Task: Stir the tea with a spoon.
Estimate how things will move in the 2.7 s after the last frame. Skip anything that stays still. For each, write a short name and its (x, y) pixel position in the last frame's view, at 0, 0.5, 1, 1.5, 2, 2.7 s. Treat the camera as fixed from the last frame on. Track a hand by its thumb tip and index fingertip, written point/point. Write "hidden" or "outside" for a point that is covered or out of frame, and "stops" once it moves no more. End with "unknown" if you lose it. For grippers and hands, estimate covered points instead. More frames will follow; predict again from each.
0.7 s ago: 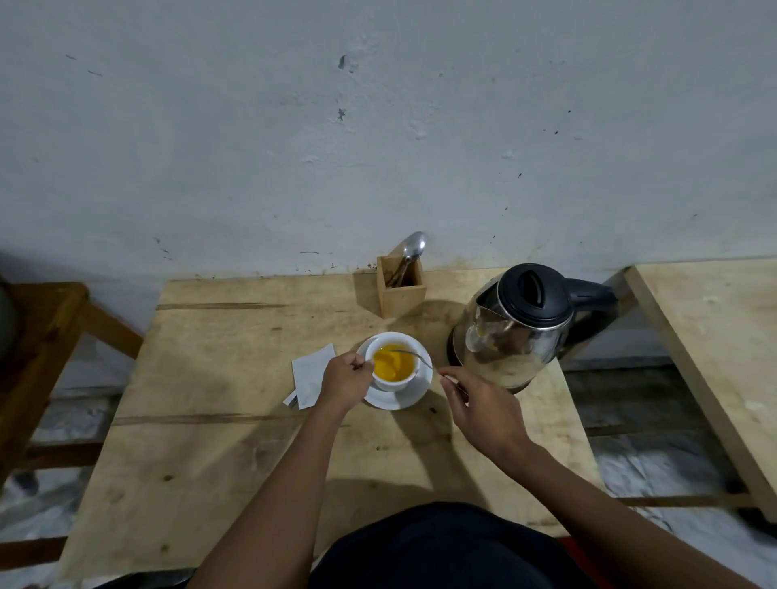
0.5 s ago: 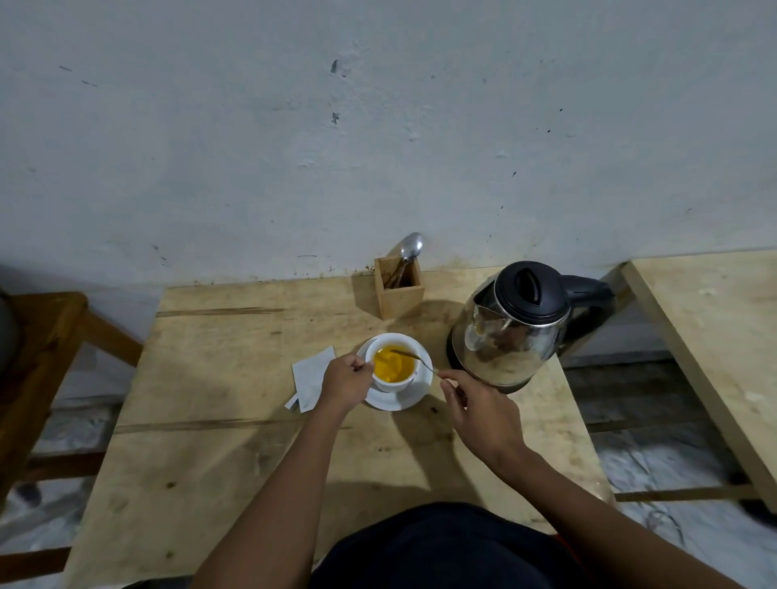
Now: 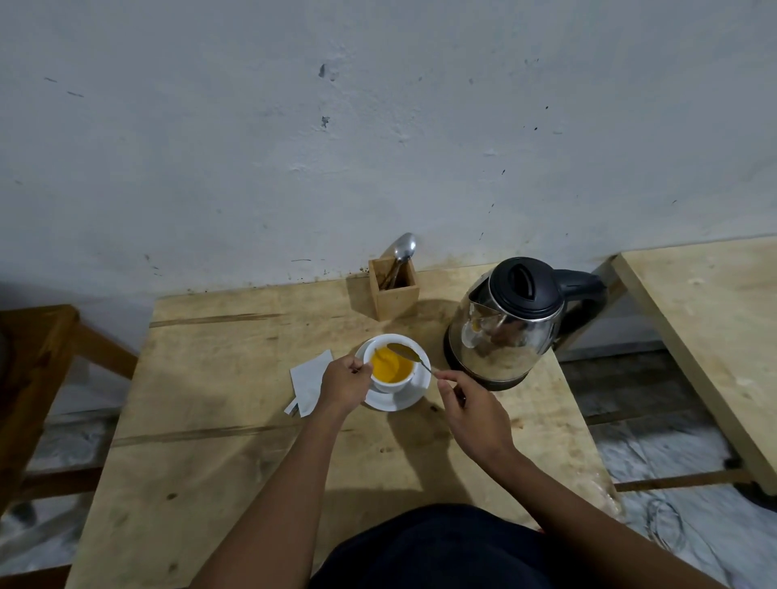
metal spoon: (422, 363) (427, 363) (446, 364) (444, 370) (441, 364) (441, 363)
right hand: (444, 379)/(436, 372) (453, 377)/(435, 384) (460, 385)/(449, 382) (454, 384)/(449, 391) (448, 382)/(455, 380) (447, 382)/(448, 378)

